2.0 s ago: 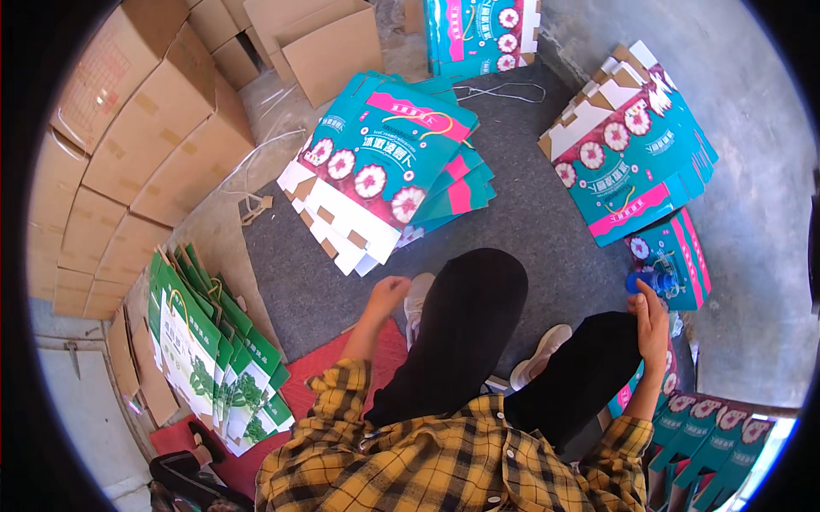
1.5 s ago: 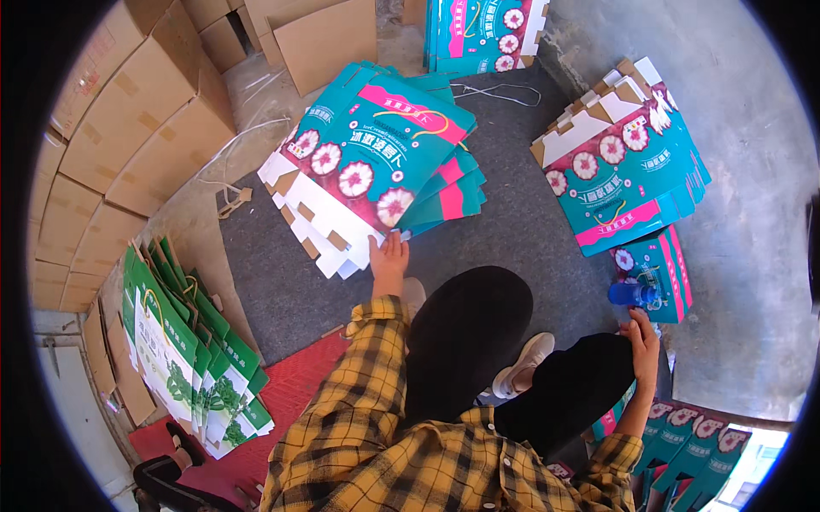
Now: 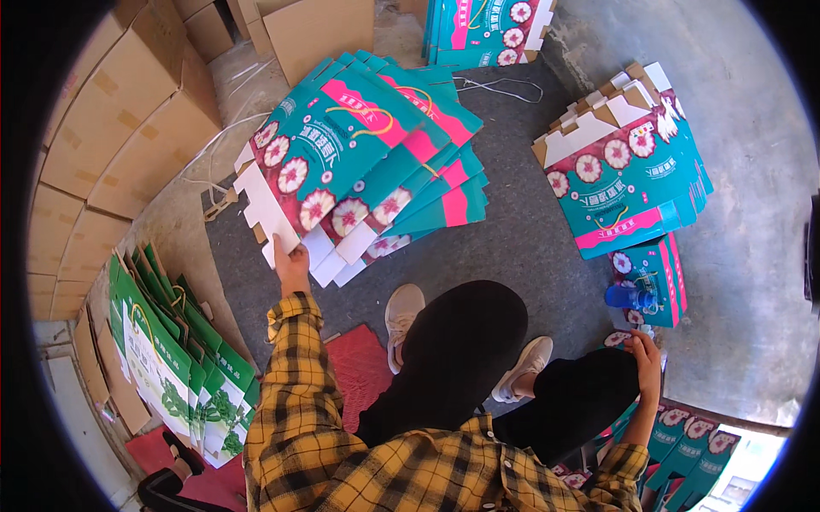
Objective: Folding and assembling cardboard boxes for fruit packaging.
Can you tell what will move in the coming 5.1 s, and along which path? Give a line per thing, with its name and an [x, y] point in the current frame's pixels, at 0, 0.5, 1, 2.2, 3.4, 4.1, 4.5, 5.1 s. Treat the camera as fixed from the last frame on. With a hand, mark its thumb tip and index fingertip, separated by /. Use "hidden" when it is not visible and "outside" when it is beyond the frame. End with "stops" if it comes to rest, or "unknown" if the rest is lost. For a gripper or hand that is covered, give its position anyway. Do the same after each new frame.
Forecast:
teal and pink cardboard fruit box: [318, 154] [312, 118] [552, 211] [645, 326] [599, 342] [589, 329] [585, 335] [593, 339]
left hand: [277, 231]/[283, 229] [302, 160]/[293, 154] [558, 338]/[553, 309] [621, 326]/[637, 279] [539, 332]/[553, 302] [510, 351]/[542, 328] [504, 371]/[546, 358] [492, 374]/[516, 363]
right hand: [637, 336]/[631, 330] [647, 351]/[641, 344] [647, 330]/[637, 302] [662, 348]/[661, 333] [602, 317]/[625, 293] [632, 260]/[630, 260] [631, 256]/[625, 259] [653, 266]/[633, 259]

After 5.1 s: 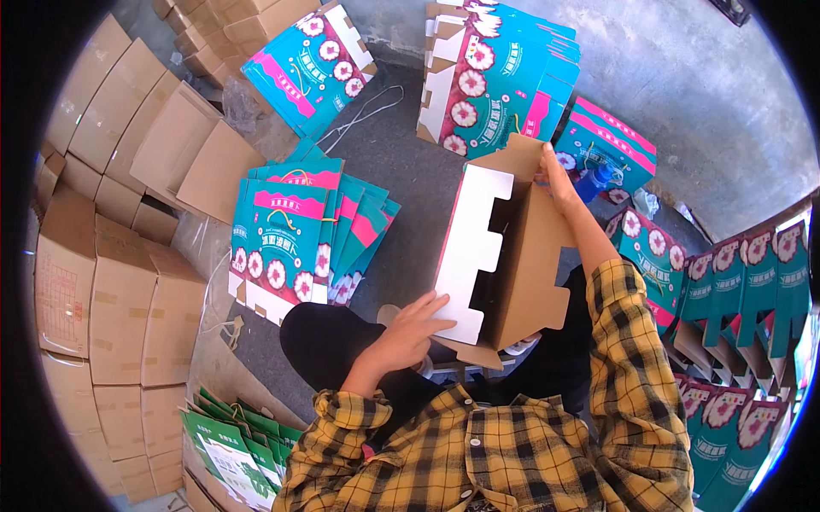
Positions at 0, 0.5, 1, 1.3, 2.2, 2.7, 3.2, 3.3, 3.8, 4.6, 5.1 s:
teal and pink cardboard fruit box: [500, 253] [496, 263] [489, 261] [479, 243] [475, 243] [482, 244] [483, 244] [484, 243] [479, 246] [478, 246] [486, 264]
left hand: [434, 338]/[453, 318] [481, 326]/[479, 301] [492, 334]/[494, 307] [438, 295]/[444, 273] [440, 282]/[418, 252] [459, 294]/[452, 265] [461, 294]/[454, 269] [461, 293]/[454, 269] [413, 264]/[387, 252] [375, 247]/[394, 251] [387, 260]/[403, 259]
right hand: [538, 145]/[527, 154] [512, 199]/[520, 173] [525, 200]/[543, 184] [546, 212]/[566, 206] [531, 228]/[535, 186] [520, 270]/[513, 228] [520, 274]/[512, 244] [520, 272]/[513, 245] [544, 195]/[555, 184] [554, 182]/[549, 213] [561, 182]/[543, 199]

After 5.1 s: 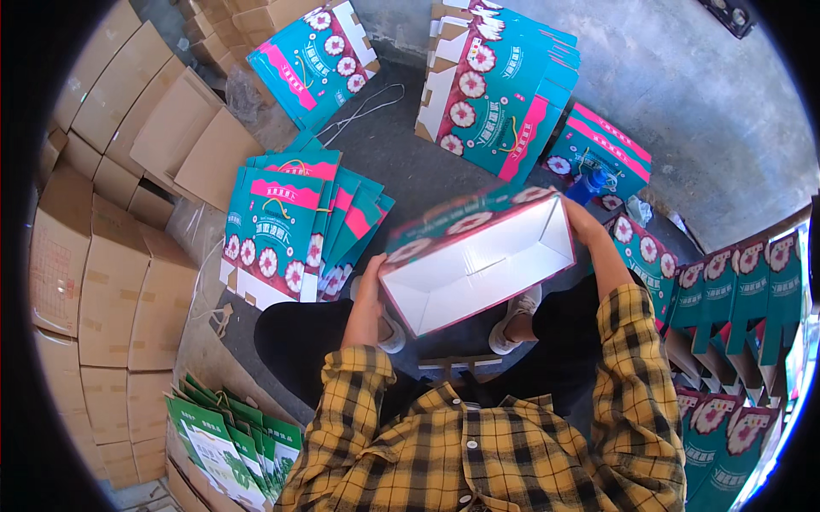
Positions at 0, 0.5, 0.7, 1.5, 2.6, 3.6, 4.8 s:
teal and pink cardboard fruit box: [477, 259] [465, 209] [467, 223] [467, 244] [464, 249] [477, 253] [469, 254]
left hand: [379, 250]/[394, 251] [355, 244]/[374, 239] [366, 246]/[379, 246] [394, 258]/[395, 265] [394, 254]/[382, 238] [412, 272]/[403, 272] [425, 288]/[382, 256]
right hand: [555, 181]/[535, 198] [566, 181]/[548, 192] [557, 190]/[538, 204] [541, 199]/[531, 221] [505, 211]/[512, 202] [524, 211]/[531, 198] [533, 211]/[540, 204]

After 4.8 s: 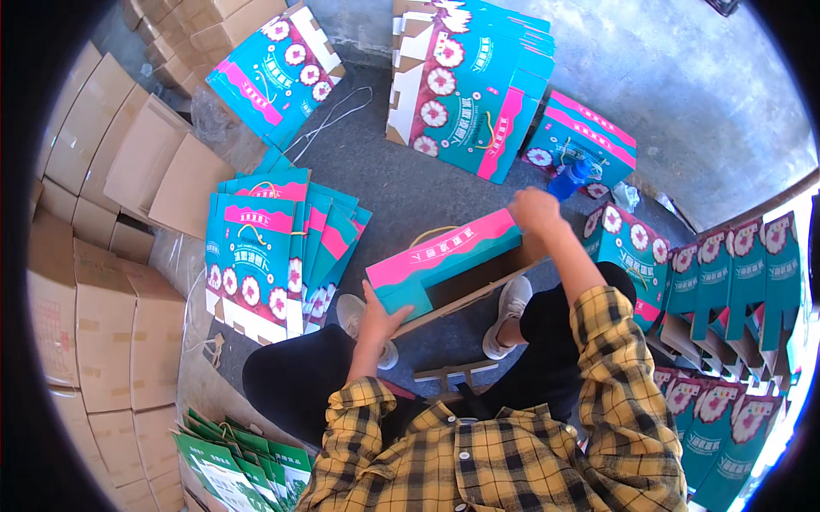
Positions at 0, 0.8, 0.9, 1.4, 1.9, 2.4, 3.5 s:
teal and pink cardboard fruit box: [451, 266] [442, 268] [440, 269] [447, 272] [460, 261] [550, 200] [629, 259]
left hand: [410, 306]/[362, 277] [409, 305]/[380, 280] [404, 299]/[384, 281] [400, 293]/[389, 294] [418, 280]/[399, 269] [512, 246]/[494, 205] [587, 277]/[593, 254]
right hand: [513, 214]/[520, 205] [505, 277]/[506, 259] [506, 277]/[505, 251] [494, 244]/[511, 225] [527, 235]/[534, 216] [622, 265]/[638, 251] [611, 276]/[624, 252]

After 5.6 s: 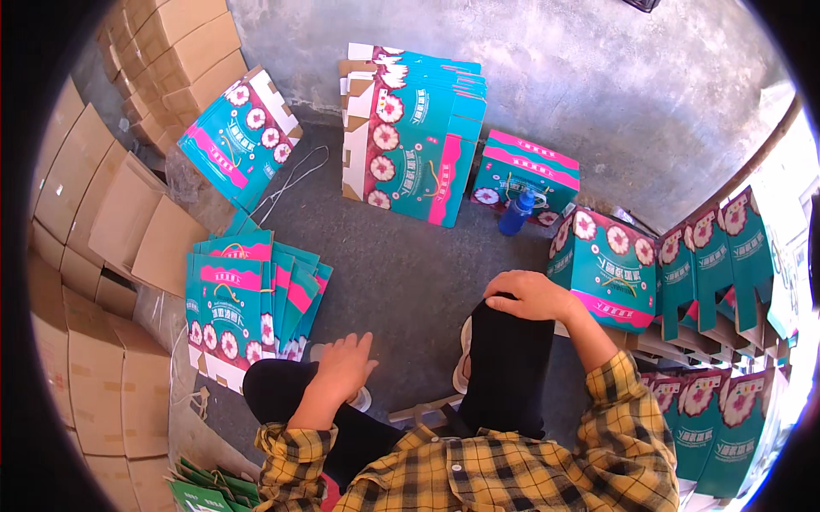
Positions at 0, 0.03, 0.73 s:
left hand: [374, 363]/[368, 333] [372, 364]/[367, 333] [387, 363]/[386, 330]
right hand: [493, 297]/[491, 287] [491, 296]/[489, 288] [502, 128]/[504, 132]

